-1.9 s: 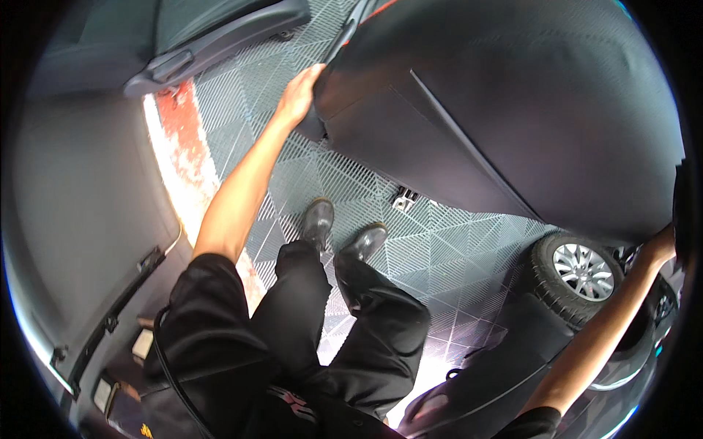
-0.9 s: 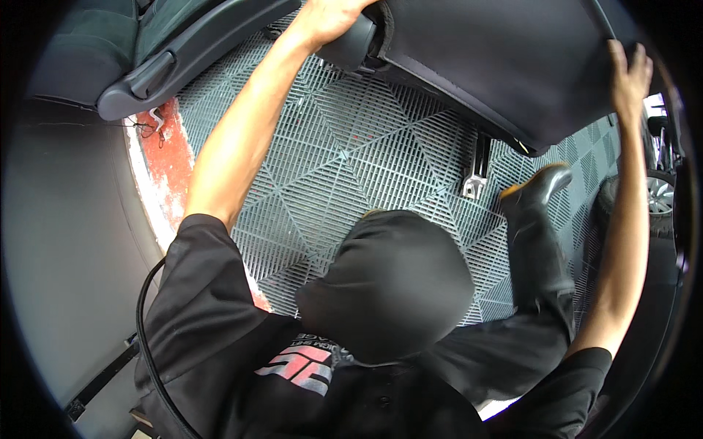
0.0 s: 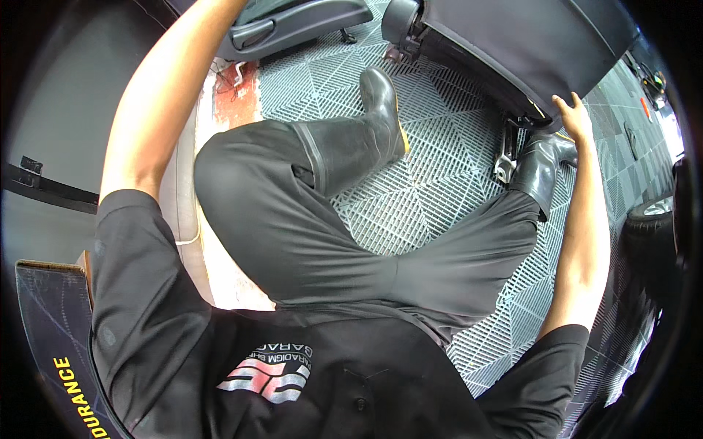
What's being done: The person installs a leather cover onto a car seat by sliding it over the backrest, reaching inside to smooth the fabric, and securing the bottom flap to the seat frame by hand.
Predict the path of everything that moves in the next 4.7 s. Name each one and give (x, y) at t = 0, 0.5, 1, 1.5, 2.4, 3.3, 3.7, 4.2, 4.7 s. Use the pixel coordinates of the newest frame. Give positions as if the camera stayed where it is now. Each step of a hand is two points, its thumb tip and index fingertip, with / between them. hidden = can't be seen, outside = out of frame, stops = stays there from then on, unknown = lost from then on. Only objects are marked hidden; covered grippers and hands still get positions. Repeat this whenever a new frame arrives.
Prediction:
car seat with black leather cover: (516, 46) (517, 47) (517, 47) (509, 55) (495, 29) (494, 43) (490, 44) (484, 43) (485, 51)
left hand: outside (400, 2)/(397, 8) (428, 41)/(428, 38) (440, 22)/(436, 30) (421, 55)/(409, 61) (413, 67)/(425, 66) (417, 71)/(425, 70) stops
right hand: (553, 96)/(574, 93) (539, 121)/(536, 124) (509, 92)/(497, 95) (519, 88)/(510, 91) (528, 53)/(513, 55) (497, 109)/(488, 112) (522, 110)/(507, 95) (514, 105)/(499, 96) (514, 93)/(501, 91)

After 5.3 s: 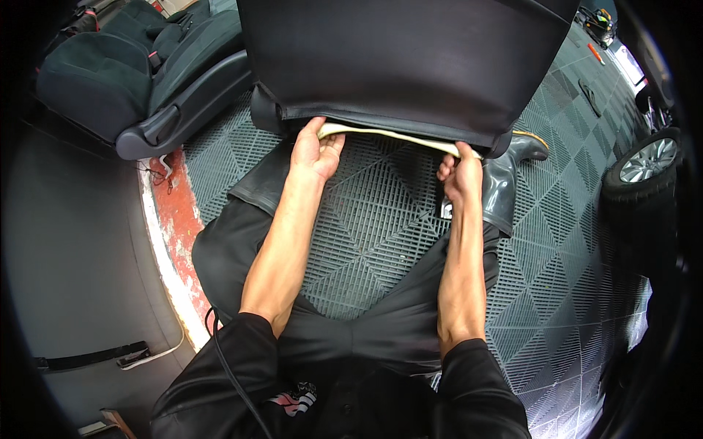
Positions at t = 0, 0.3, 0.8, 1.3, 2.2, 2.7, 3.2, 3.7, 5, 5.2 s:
car seat with black leather cover: (398, 60) (404, 60) (406, 65) (402, 79) (397, 94) (388, 96) (391, 99) (396, 95) (398, 95) (407, 102)
left hand: (319, 114)/(327, 113) (307, 103)/(328, 114) (402, 160)/(390, 137) (427, 136)/(399, 137) (419, 126)/(409, 120) (427, 128)/(402, 110) (368, 123)/(370, 122) (364, 131)/(366, 129) (304, 110)/(299, 123) (306, 108)/(298, 120)
right hand: (458, 142)/(450, 149) (463, 136)/(450, 138) (466, 135)/(451, 127) (459, 138)/(447, 135) (461, 144)/(441, 155) (461, 130)/(439, 153) (464, 136)/(445, 153) (386, 141)/(396, 135) (392, 132)/(400, 129) (400, 131)/(400, 136)

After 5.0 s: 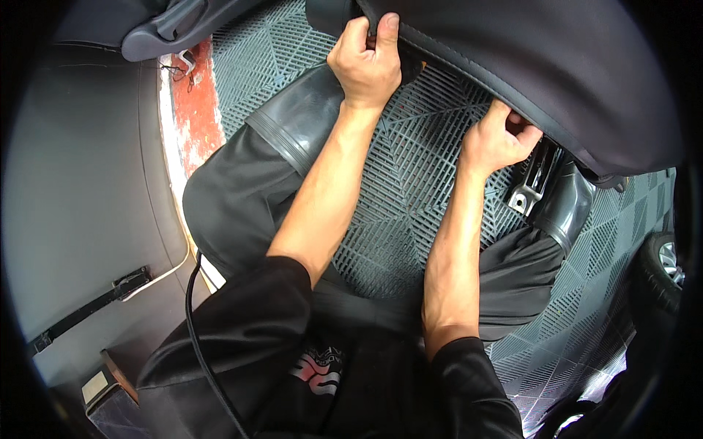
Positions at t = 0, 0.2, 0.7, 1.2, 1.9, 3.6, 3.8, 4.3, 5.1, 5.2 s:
car seat with black leather cover: (538, 60) (547, 76) (560, 96) (542, 83) (564, 33) hidden hidden hidden hidden hidden
left hand: (394, 20)/(380, 35) (397, 18)/(380, 31) (439, 67)/(412, 56) (508, 69)/(498, 68) (480, 44)/outside unknown
right hand: (507, 98)/(518, 99) (522, 105)/(516, 109) (524, 92)/(500, 105) (595, 161)/(570, 167) (586, 123)/(621, 162) unknown

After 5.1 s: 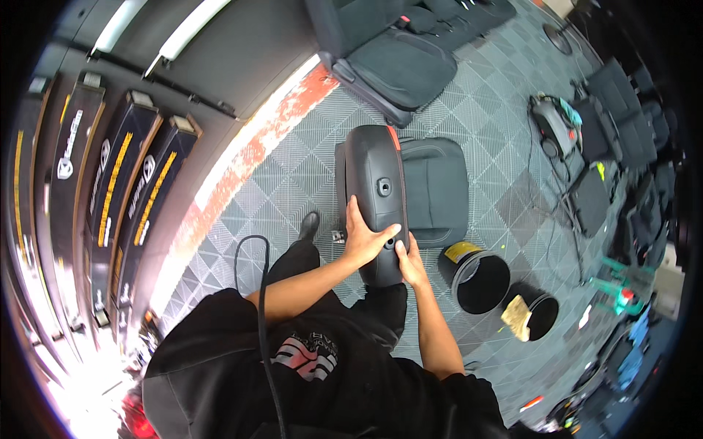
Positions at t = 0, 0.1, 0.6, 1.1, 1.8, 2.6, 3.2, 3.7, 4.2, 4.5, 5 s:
car seat with black leather cover: (395, 198) (397, 197) (396, 190) (387, 191) (358, 194) (340, 203) (334, 199) (343, 205) (332, 189) (322, 160) (328, 155)
left hand: (392, 224)/(350, 196) (400, 228)/(354, 197) (428, 240)/(427, 219) (403, 241)/(393, 204) (336, 249)/(301, 211) (200, 236)/(201, 242) (209, 228)/(213, 232) (205, 242)/(213, 249) (204, 204)/(215, 208) (185, 138)/(197, 145) (199, 118)/(198, 124)
right hand: (399, 242)/(409, 234) (399, 244)/(410, 234) (421, 236)/(413, 238) (399, 145)/(400, 140) (383, 135)/(388, 144) (388, 133)/(392, 138) (400, 131)/(405, 129) (481, 183)/(480, 192) (483, 174)/(485, 185) (476, 172)/(476, 186) (467, 191)/(464, 207)

